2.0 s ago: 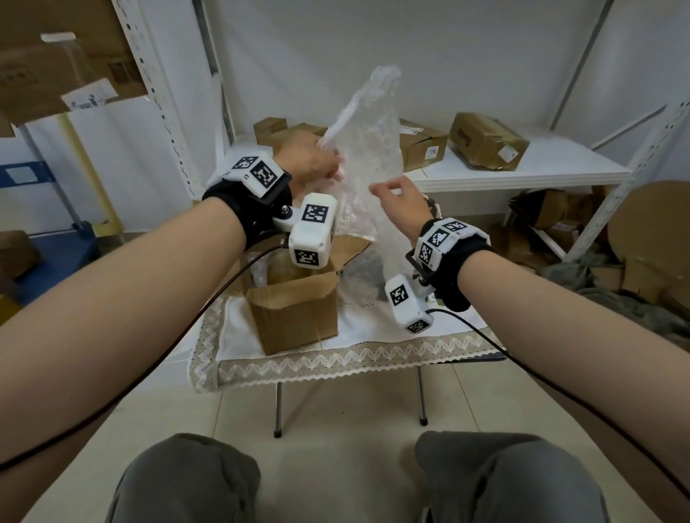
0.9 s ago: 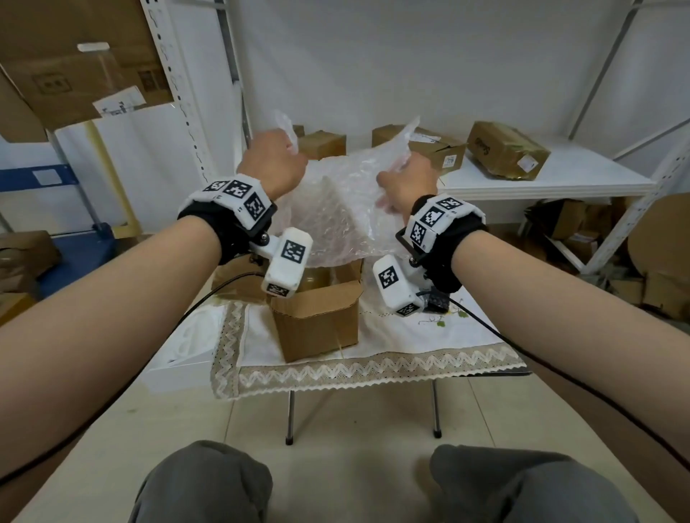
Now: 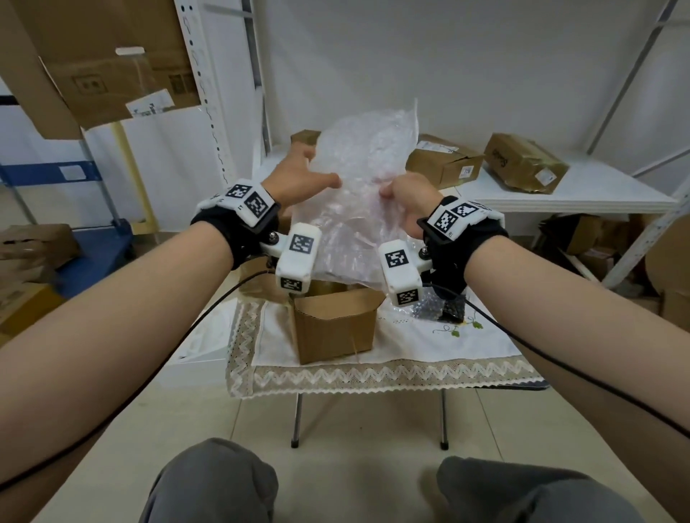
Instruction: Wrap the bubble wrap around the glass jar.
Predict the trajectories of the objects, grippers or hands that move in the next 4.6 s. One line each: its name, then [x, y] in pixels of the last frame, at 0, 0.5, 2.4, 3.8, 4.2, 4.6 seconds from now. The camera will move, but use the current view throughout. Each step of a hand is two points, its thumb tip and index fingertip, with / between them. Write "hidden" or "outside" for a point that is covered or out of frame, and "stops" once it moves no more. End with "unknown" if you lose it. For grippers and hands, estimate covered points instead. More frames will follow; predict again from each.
whitish translucent bubble wrap sheet: [358, 194] [342, 208] [317, 261] [307, 269] [307, 269] [307, 262]
left hand: [341, 178]/[315, 155] [323, 218]/[307, 204] [298, 290]/[289, 283] [300, 254]/[301, 261] [315, 276]/[300, 265] [309, 294]/[290, 284]
right hand: [378, 196]/[370, 189] [368, 215]/[371, 205] [332, 258]/[325, 255] [324, 268]/[316, 274] [326, 269]/[317, 269] [319, 278]/[311, 282]

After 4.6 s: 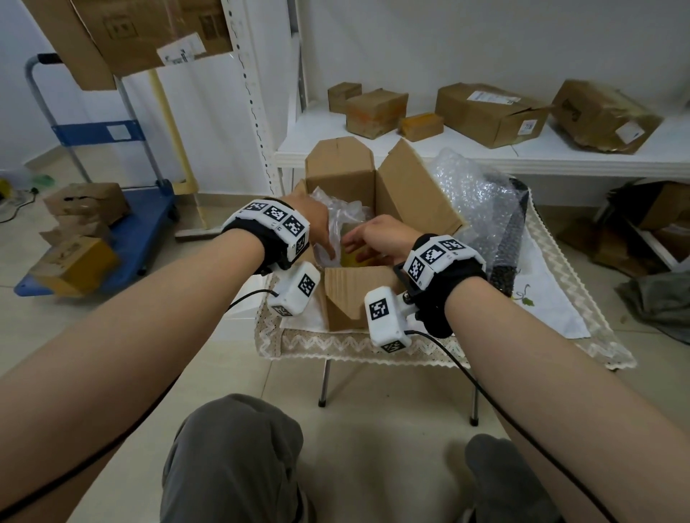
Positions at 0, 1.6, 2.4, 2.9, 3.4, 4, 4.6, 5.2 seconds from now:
whitish translucent bubble wrap sheet: [339, 221] [347, 213] [333, 242] [333, 242] [333, 242] hidden hidden hidden
clear bubble wrap sheet: [475, 203] [475, 203] [475, 203] [475, 203] [497, 216] [495, 212] [530, 185] [563, 125]
left hand: [339, 256]/[320, 245] [333, 242]/[330, 228] [430, 179]/[421, 171] [472, 194]/[459, 180] [470, 202]/[457, 193] [470, 204]/[455, 197] [478, 210]/[461, 193] [482, 169]/[446, 140]
right hand: [350, 239]/[342, 244] [331, 231]/[333, 259] [496, 185]/[487, 189] [491, 243]/[492, 253] [505, 250]/[502, 255] [466, 262]/[482, 267] [532, 218]/[525, 205] [528, 146]/[524, 143]

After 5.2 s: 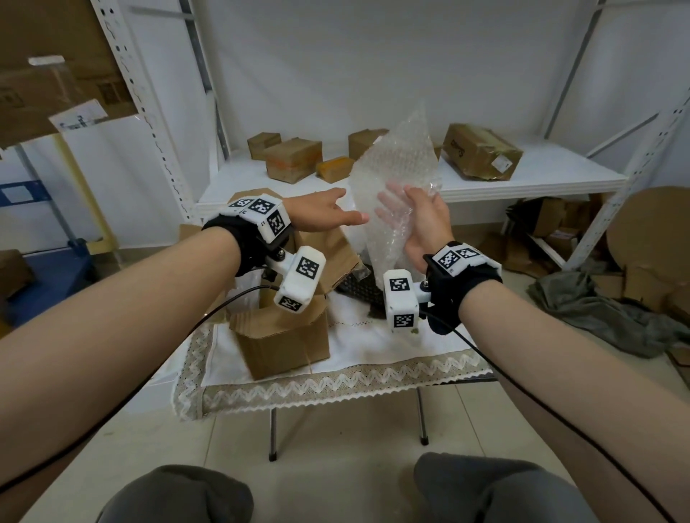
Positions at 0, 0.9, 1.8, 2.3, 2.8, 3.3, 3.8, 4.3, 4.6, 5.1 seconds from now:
clear bubble wrap sheet: [397, 185] [370, 147] [372, 169] [413, 149] [424, 149] [399, 201] [411, 163] [436, 180] [367, 189] [290, 177]
left hand: [366, 214]/[338, 189] [367, 191]/[369, 182] [362, 146]/[358, 155] [376, 164]/[355, 174] [387, 164]/[381, 179] [333, 165]/[326, 159] [417, 172]/[424, 173] [410, 169]/[386, 179] [344, 175]/[330, 155] [301, 200]/[283, 186]
right hand: [402, 191]/[401, 188] [358, 156]/[352, 161] [380, 177]/[380, 177] [418, 156]/[410, 167] [442, 145]/[423, 155] [457, 194]/[467, 193] [421, 172]/[419, 173] [472, 163]/[468, 164] [396, 174]/[411, 168] [361, 190]/[362, 184]

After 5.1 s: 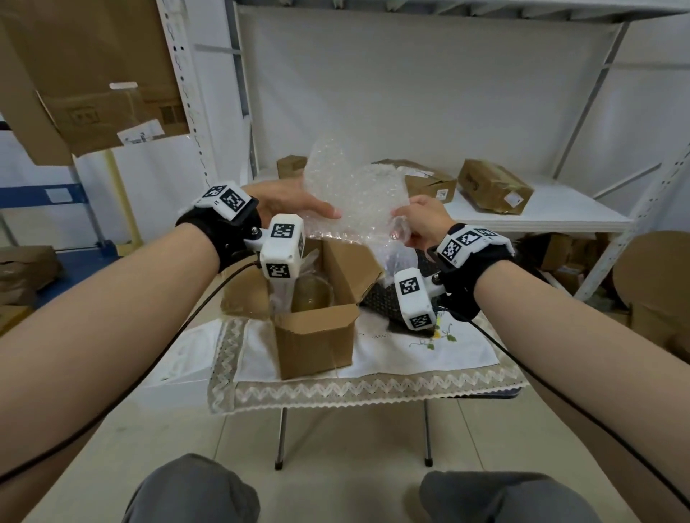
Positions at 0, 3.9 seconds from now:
left hand: [349, 220]/[328, 206] [308, 276]/[305, 281]
right hand: [394, 215]/[396, 210] [324, 300]/[317, 305]

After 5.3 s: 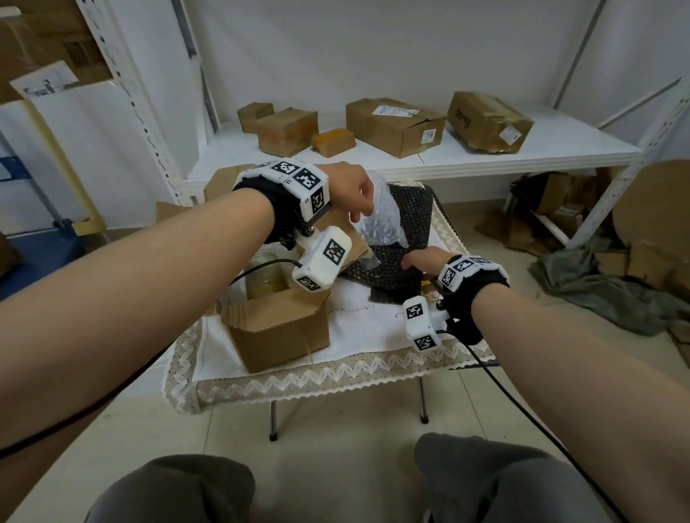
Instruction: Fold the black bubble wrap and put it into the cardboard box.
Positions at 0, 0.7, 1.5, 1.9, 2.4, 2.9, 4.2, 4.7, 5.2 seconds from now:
black bubble wrap sheet: [401, 246] [405, 209] [329, 189] [331, 180] [346, 136] [346, 188] [317, 138] [291, 92] [299, 45]
second black bubble wrap sheet: hidden hidden [368, 270] [380, 266] [397, 250] [406, 247] [367, 275] [360, 280] [368, 312]
left hand: [374, 209]/[368, 215] [378, 188]/[371, 197] [308, 174]/[309, 184] [283, 185]/[282, 190] [264, 149]/[264, 151] [263, 147]/[270, 154] [298, 57]/[289, 56] [260, 44]/[256, 36] unknown
right hand: [404, 265]/[414, 261] [438, 185]/[424, 159] [336, 156]/[332, 146] [389, 202]/[396, 224] [382, 226]/[400, 245] [432, 237]/[437, 242] [356, 200]/[348, 245] [347, 190]/[343, 216] [335, 134]/[343, 131]

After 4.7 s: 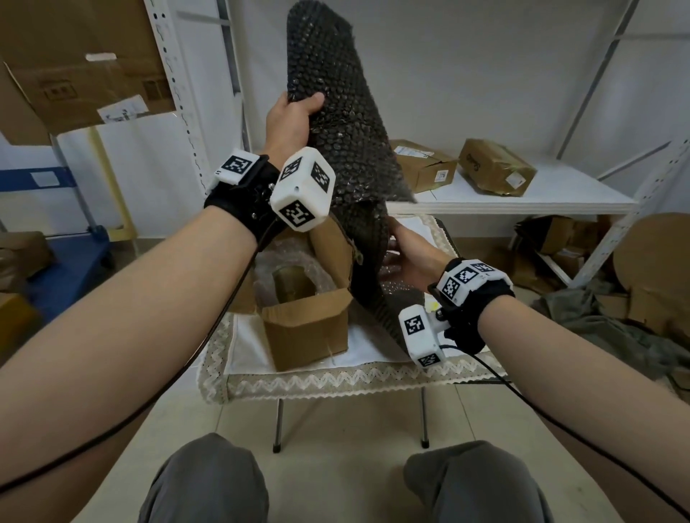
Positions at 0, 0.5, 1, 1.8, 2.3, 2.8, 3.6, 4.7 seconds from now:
black bubble wrap sheet: [343, 140] [358, 111] [373, 125] [342, 123] [289, 144] [270, 122] [276, 153] [299, 246]
second black bubble wrap sheet: [383, 293] [386, 321] stops
right hand: [376, 218]/[371, 239] [377, 174]/[378, 171] [429, 105]/[383, 118] [413, 157]/[405, 133] [360, 152]/[371, 125] [313, 146]/[297, 147] [266, 154]/[287, 146] [296, 215]/[306, 208]

